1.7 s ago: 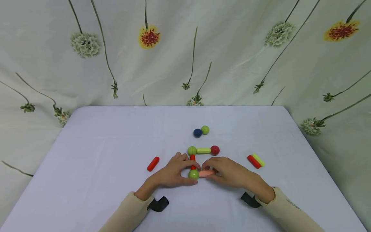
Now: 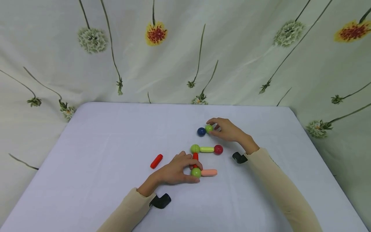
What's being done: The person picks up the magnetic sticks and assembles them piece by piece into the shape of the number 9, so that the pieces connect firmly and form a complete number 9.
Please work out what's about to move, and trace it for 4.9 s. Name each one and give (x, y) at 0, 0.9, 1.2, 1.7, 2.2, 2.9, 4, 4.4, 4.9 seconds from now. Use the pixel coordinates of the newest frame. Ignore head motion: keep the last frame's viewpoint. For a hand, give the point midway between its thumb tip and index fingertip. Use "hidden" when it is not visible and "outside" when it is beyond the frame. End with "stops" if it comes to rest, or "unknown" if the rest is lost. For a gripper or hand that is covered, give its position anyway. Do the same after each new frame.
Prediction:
green magnetic ball: (209, 128) (220, 130) (226, 134) (232, 152) (224, 170) (222, 173) stops
right hand: (202, 129) (211, 131) (216, 135) (222, 153) (215, 170) (211, 174) (245, 155) (251, 155) (249, 151)

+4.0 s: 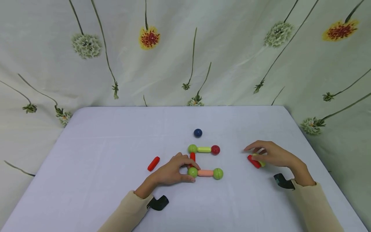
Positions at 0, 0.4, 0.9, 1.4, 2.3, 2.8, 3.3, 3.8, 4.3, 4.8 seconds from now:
yellow magnetic stick: (260, 162) (260, 162) (257, 154) (258, 154) (245, 146) (228, 153) (220, 157) (217, 159) stops
right hand: (241, 154) (247, 155) (245, 151) (245, 152) (234, 143) (218, 152) (211, 157) (208, 158) (210, 154) (209, 153)

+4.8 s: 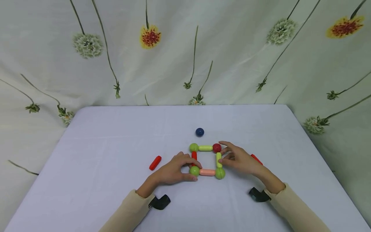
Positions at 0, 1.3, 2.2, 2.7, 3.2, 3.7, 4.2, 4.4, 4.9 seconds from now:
left hand: (192, 174) (192, 174) (191, 169) (191, 169) (188, 164) (172, 159) (154, 159) (152, 160) (152, 161)

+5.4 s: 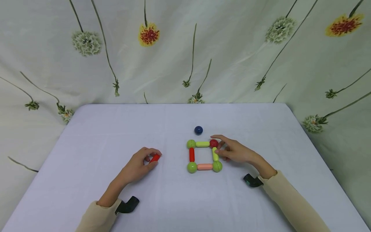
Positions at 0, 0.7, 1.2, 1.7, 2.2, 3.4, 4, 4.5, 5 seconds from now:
red magnetic stick: hidden hidden (254, 159) (255, 159) (243, 167) (222, 180) stops
left hand: (151, 159) (161, 154) (177, 156) (183, 158) stops
right hand: (206, 145) (225, 148) (238, 155) (243, 158) (231, 165) (212, 169) (211, 168) (211, 168) (212, 165)

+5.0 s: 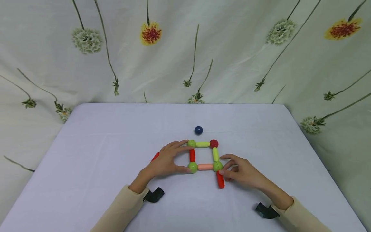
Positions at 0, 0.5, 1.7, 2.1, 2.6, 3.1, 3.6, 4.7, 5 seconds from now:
pink magnetic stick: (205, 167) (205, 167) (205, 167) (205, 167) (205, 167) (205, 167) (203, 161) stops
green magnetic ball: (217, 166) (217, 166) (217, 166) (217, 166) (217, 166) (217, 166) (215, 160) stops
yellow magnetic stick: (216, 154) (216, 154) (216, 154) (216, 154) (216, 154) (216, 154) (213, 148) stops
red magnetic stick: (220, 180) (220, 180) (220, 180) (220, 180) (220, 180) (220, 180) (218, 172) stops
blue magnetic ball: (198, 130) (198, 130) (198, 130) (201, 130) (206, 126) (220, 132) (226, 152) (223, 182) (222, 184)
right hand: (213, 166) (207, 148) (192, 130) (192, 131) (196, 127) (210, 133) (216, 153) (213, 184) (213, 187)

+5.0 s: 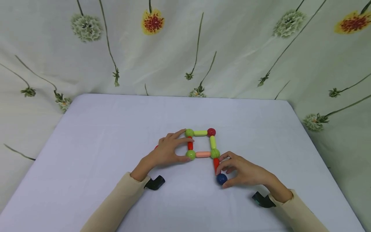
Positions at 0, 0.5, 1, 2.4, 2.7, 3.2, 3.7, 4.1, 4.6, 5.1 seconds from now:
red magnetic stick: (156, 147) (156, 147) (156, 147) (156, 147) (156, 147) (155, 151) (176, 160) (195, 168) (203, 174) (205, 174)
left hand: (184, 150) (184, 150) (184, 149) (181, 144) (166, 145) (151, 150) (168, 162) (187, 169) (194, 175) (196, 175)
right hand: (212, 182) (210, 181) (209, 181) (205, 150) stops

